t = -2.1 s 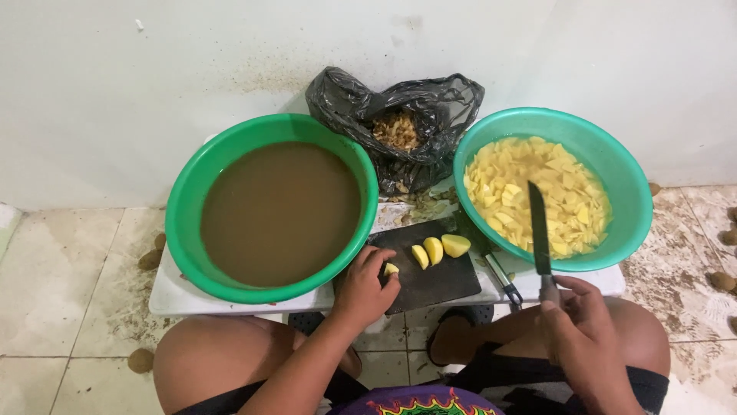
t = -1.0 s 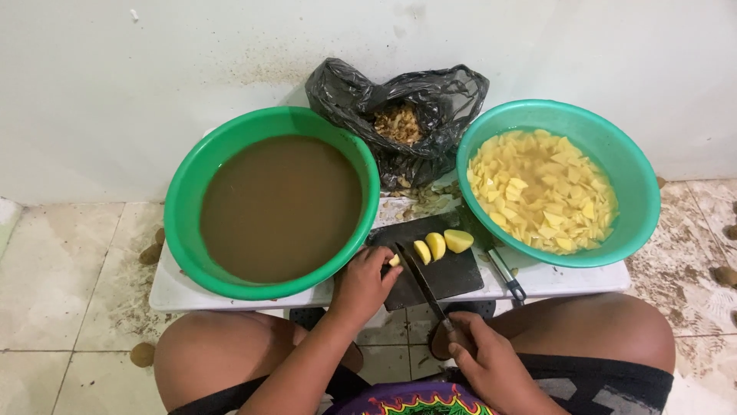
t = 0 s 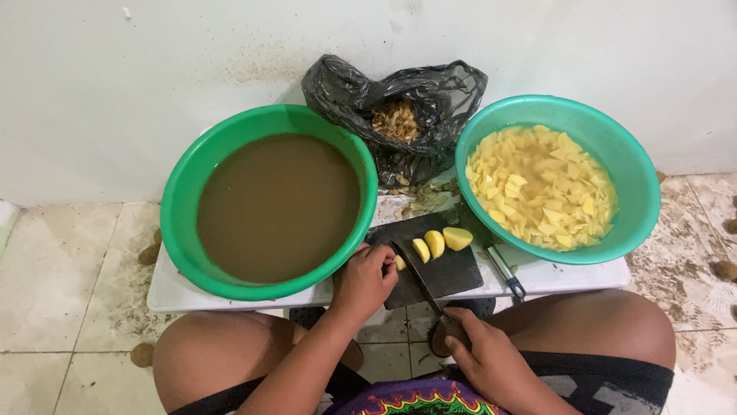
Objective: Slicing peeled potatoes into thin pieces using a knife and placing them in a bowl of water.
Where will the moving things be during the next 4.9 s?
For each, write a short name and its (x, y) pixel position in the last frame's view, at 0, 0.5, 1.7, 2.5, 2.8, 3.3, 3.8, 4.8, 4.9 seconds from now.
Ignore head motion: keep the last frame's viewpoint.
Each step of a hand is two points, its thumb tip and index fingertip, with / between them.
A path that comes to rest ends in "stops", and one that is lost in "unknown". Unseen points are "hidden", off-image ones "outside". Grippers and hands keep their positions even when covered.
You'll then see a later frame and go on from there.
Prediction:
right hand: (454, 345)/(449, 315) (456, 348)/(445, 310) (455, 351)/(443, 316) (463, 357)/(451, 318) (463, 357)/(450, 320) (459, 357)/(448, 320) (476, 343)/(460, 316) (471, 358)/(467, 324) (471, 359)/(465, 325)

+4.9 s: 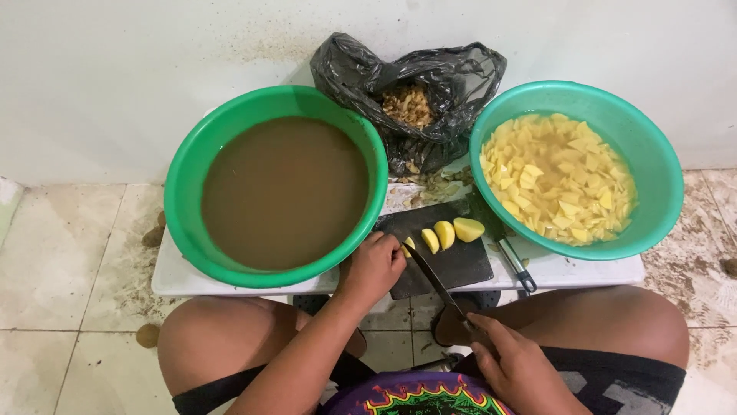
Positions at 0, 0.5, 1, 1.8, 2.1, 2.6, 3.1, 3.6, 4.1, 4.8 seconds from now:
kitchen knife with dark blade: (444, 295) (442, 296) (442, 299) (456, 300) (462, 300) (459, 296) (456, 301) (469, 297) (474, 297) (465, 296)
small peeled potato piece: (405, 250) (405, 250) (405, 249) (414, 253) (409, 250) (409, 253) (410, 257) (411, 261) (415, 261) (425, 266)
left hand: (396, 253)/(393, 254) (395, 254)/(391, 256) (395, 253)/(390, 256) (406, 261)/(414, 251) (396, 256)/(401, 249) (400, 257)/(407, 241) (398, 270)/(417, 254) (401, 266)/(412, 256) (403, 267)/(413, 257) (412, 270)/(420, 259)
right hand: (478, 353)/(473, 319) (473, 354)/(468, 321) (471, 348)/(467, 317) (492, 356)/(485, 319) (499, 358)/(490, 316) (489, 345)/(487, 314) (488, 350)/(480, 313) (514, 349)/(502, 313) (521, 347)/(511, 315) (504, 337)/(494, 315)

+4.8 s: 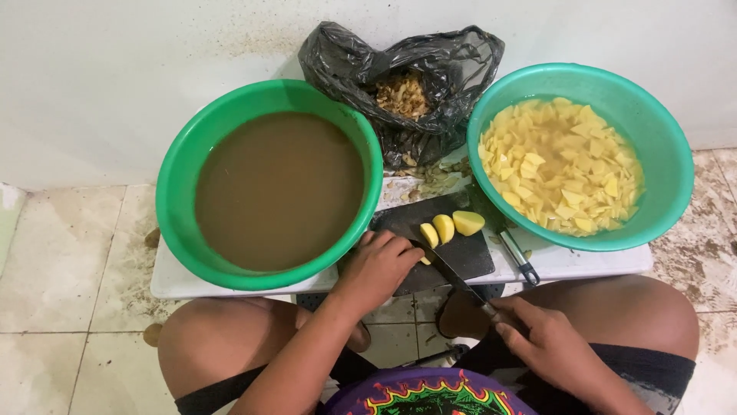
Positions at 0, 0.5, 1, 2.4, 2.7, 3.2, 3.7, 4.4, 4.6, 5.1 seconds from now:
kitchen knife with dark blade: (466, 289) (465, 287) (468, 293) (477, 264) (476, 265) (463, 275) (455, 285) (456, 290) stops
peeled potato wedge: (428, 234) (428, 234) hidden (414, 246) (416, 243) (411, 243) stops
left hand: (411, 265)/(419, 253) (415, 263)/(421, 255) (504, 222)/(493, 182) (399, 257)/(423, 236) (412, 258)/(416, 229) (410, 253)/(410, 239) (409, 253)/(411, 232) (411, 250)/(418, 232) (410, 251)/(413, 225) (408, 250)/(407, 240)
right hand: (506, 331)/(496, 308) (500, 323)/(491, 306) (502, 327)/(491, 308) (508, 310)/(502, 286) (506, 311)/(500, 287) (496, 330)/(495, 295) (489, 344)/(486, 311) (485, 346)/(481, 313) (483, 347)/(478, 314) (492, 349)/(486, 321)

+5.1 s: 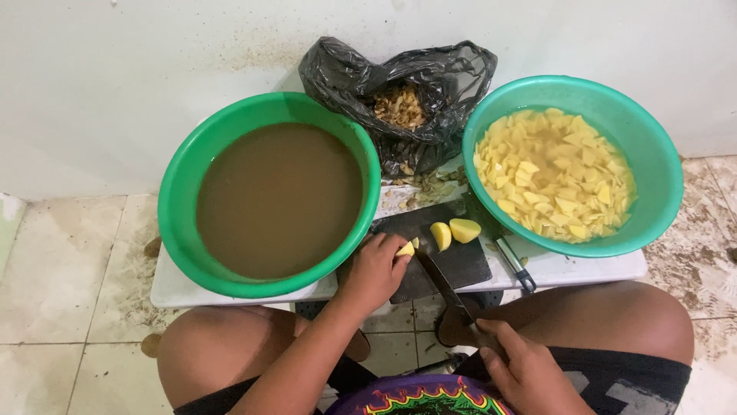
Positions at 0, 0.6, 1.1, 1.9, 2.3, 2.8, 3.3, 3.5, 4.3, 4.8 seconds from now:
left hand: (404, 258)/(403, 249) (403, 257)/(402, 248) (402, 256)/(402, 248) (403, 256)/(401, 249) (403, 256)/(413, 241) (402, 259)/(412, 234) (403, 258)/(402, 233) (402, 259)/(402, 233) (403, 257)/(399, 249) (402, 258)/(398, 250)
right hand: (489, 356)/(483, 328) (488, 362)/(484, 327) (487, 363)/(484, 326) (481, 360)/(476, 326) (482, 358)/(478, 326) (505, 370)/(494, 336) (485, 354)/(481, 321) stops

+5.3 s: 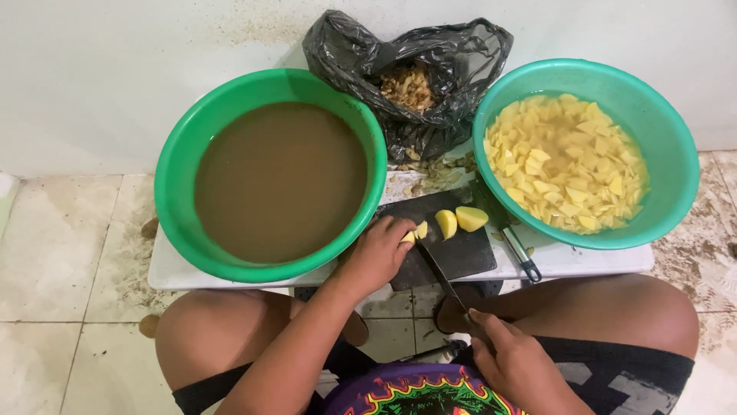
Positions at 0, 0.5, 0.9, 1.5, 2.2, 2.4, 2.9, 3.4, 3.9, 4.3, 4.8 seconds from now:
left hand: (407, 246)/(414, 228) (406, 245)/(405, 234) (408, 245)/(402, 239) (409, 246)/(414, 230) (404, 245)/(402, 240) (405, 245)/(401, 241) (406, 244)/(402, 240) (404, 244)/(406, 229) (403, 245)/(415, 231) (404, 243)/(399, 241) (404, 244)/(399, 243)
right hand: (480, 347)/(475, 314) (491, 344)/(488, 310) (488, 349)/(486, 311) (479, 353)/(476, 315) (497, 355)/(494, 316) (488, 351)/(485, 312) (486, 352)/(482, 312) (477, 351)/(473, 311) (492, 353)/(486, 319) (495, 354)/(490, 312) (483, 349)/(480, 312)

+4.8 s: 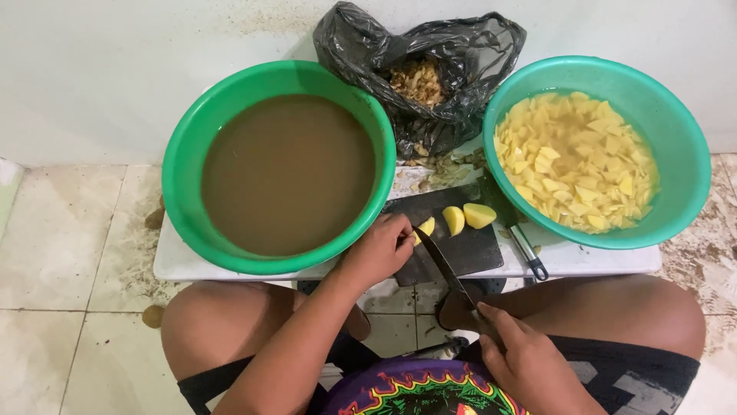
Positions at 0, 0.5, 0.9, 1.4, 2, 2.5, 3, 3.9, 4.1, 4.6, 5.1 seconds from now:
left hand: (408, 239)/(403, 238) (409, 242)/(408, 232) (409, 241)/(420, 230) (409, 242)/(419, 234) (407, 243)/(403, 238) (406, 243)/(405, 234) (405, 242)/(416, 230) (404, 241)/(402, 236) (405, 241)/(402, 236) (406, 239)/(403, 235) (406, 240)/(415, 227)
right hand: (485, 346)/(483, 309) (481, 349)/(477, 311) (500, 351)/(491, 322) (489, 346)/(486, 311) (490, 351)/(488, 309) (480, 346)/(478, 308) (490, 350)/(485, 316) (484, 347)/(483, 310) (483, 349)/(481, 309) (482, 347)/(479, 309) (477, 340)/(475, 305)

